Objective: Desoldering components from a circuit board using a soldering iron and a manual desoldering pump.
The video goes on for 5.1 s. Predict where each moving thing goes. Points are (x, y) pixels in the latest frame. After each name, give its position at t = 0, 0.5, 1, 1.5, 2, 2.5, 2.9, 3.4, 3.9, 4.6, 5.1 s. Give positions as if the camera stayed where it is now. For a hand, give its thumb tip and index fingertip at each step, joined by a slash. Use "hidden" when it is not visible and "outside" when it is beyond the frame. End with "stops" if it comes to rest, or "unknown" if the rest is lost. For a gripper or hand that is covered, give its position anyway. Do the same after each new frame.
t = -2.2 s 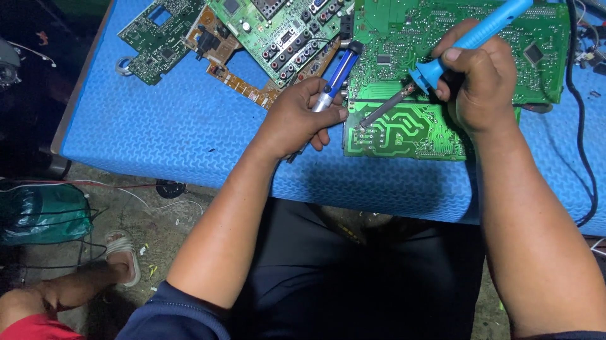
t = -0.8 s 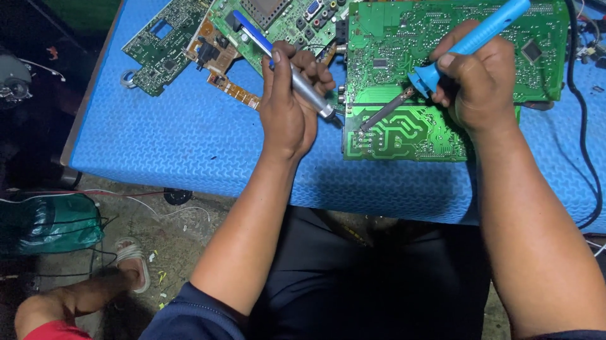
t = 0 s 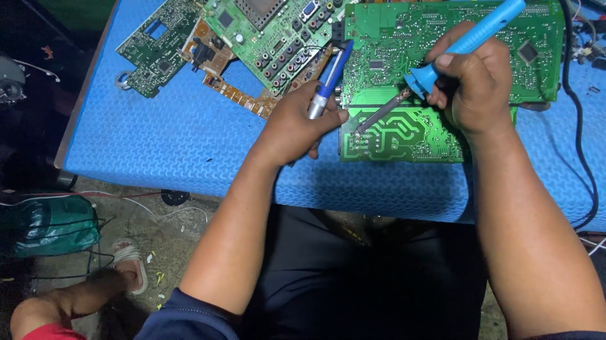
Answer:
blue and silver desoldering pump: (320, 99) (316, 101) (316, 100) (316, 100) (307, 93) (262, 74) (240, 69) (244, 75) (240, 71) (268, 85) (231, 81)
left hand: (346, 115)/(332, 112) (344, 116)/(332, 109) (344, 116)/(332, 109) (344, 116)/(332, 109) (329, 91)/(328, 91) (262, 63)/(273, 48) (236, 57)/(251, 46) (227, 62)/(255, 46) (233, 62)/(244, 40) (261, 74)/(274, 59) (187, 34)/(233, 74)

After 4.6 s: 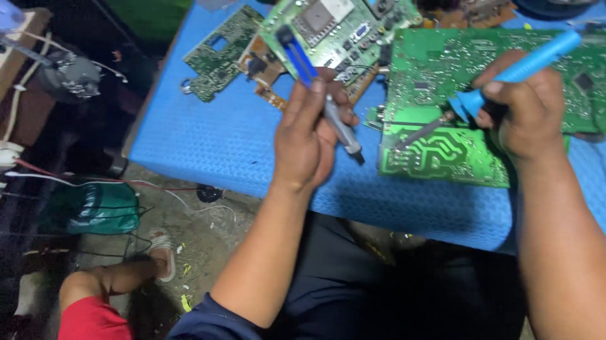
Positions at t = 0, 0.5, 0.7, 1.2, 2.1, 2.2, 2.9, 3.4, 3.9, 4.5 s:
blue and silver desoldering pump: (322, 98) (295, 93) (296, 98) (312, 104) (354, 129) (356, 130) (353, 149) (357, 117) stops
left hand: (318, 88)/(330, 75) (265, 52)/(297, 87) (273, 66)/(298, 66) (315, 91)/(316, 74) (374, 125)/(366, 118) (377, 128)/(368, 122) (363, 137)/(349, 130) (388, 123)/(372, 113) (386, 123)/(370, 117) (385, 119)/(372, 114)

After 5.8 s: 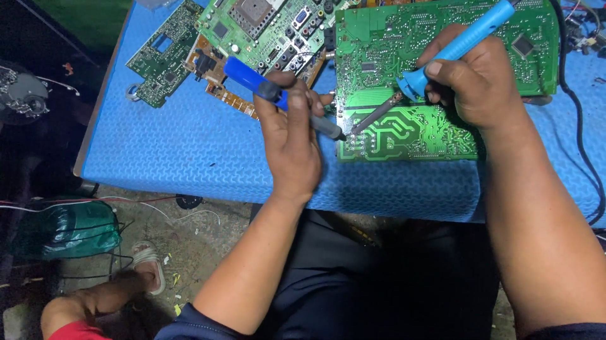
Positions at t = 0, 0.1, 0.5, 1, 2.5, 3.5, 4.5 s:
light blue soldering iron: (429, 72) (429, 72) (429, 72) (429, 72) (437, 74) (428, 76) (456, 100)
blue and silver desoldering pump: (288, 101) (288, 103) (299, 127) (298, 145) (308, 103) stops
left hand: (297, 96)/(293, 81) (300, 99)/(296, 88) (316, 118)/(304, 114) (313, 134)/(303, 134) (341, 107)/(329, 94) (342, 107)/(328, 96) (337, 110)/(329, 95)
right hand: (431, 67)/(423, 64) (431, 67)/(423, 64) (431, 68)/(422, 64) (431, 68)/(423, 65) (438, 68)/(428, 65) (429, 73)/(420, 70) (456, 102)/(446, 88)

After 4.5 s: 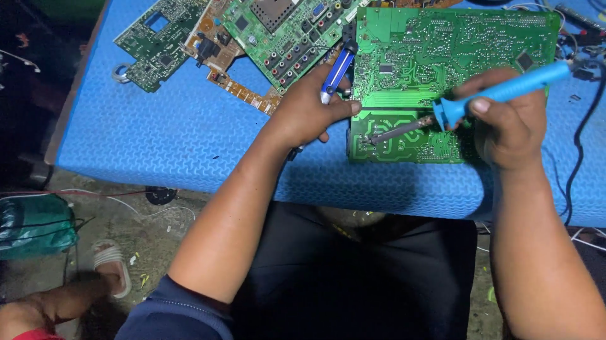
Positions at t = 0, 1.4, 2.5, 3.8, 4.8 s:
light blue soldering iron: (472, 104) (527, 127) (455, 119) (450, 122) (445, 128)
blue and silver desoldering pump: (326, 97) (337, 77) (318, 68) (315, 68) (312, 71)
large green circuit board: (449, 80) (447, 77) (422, 39) (423, 41) (412, 40)
left hand: (358, 106)/(348, 91) (371, 65)/(356, 61) (346, 56)/(332, 50) (343, 67)/(331, 60) (338, 70)/(326, 65)
right hand: (473, 105)/(462, 91) (552, 128)/(532, 119) (459, 124)/(453, 109) (452, 132)/(448, 116) (452, 137)/(446, 121)

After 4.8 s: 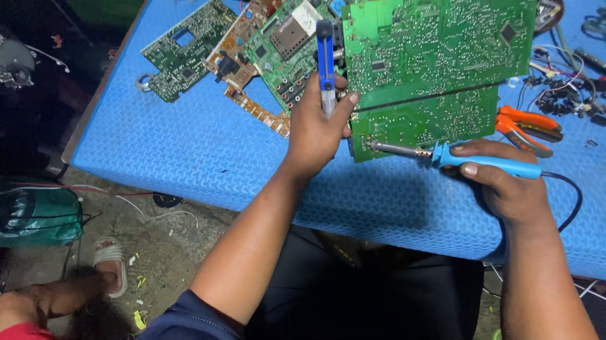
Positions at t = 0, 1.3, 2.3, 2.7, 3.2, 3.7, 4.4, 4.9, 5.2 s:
blue and silver desoldering pump: (328, 92) (327, 90) (329, 90) (329, 90) (328, 90) (328, 90) (299, 78) (296, 112) (274, 108)
large green circuit board: (431, 71) (440, 63) stops
left hand: (354, 93)/(343, 87) (354, 94)/(345, 86) (355, 93)/(346, 85) (355, 94)/(346, 85) (355, 93)/(346, 85) (355, 93)/(346, 85) (326, 71)/(318, 67) (294, 100)/(311, 95) (231, 57)/(278, 122)

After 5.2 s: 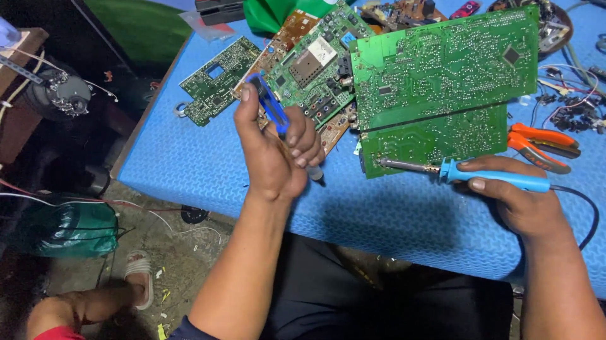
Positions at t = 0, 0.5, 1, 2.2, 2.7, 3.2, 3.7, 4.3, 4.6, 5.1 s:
blue and silver desoldering pump: (286, 132) (303, 121) (312, 131) (336, 139) (352, 153) (342, 115) (347, 117) stops
left hand: (251, 92)/(289, 144) (296, 107)/(304, 93) (323, 124)/(325, 122) (352, 135)/(349, 131) (362, 144)/(362, 147) (368, 123)/(350, 117) (367, 122)/(346, 119) (366, 124)/(347, 121) stops

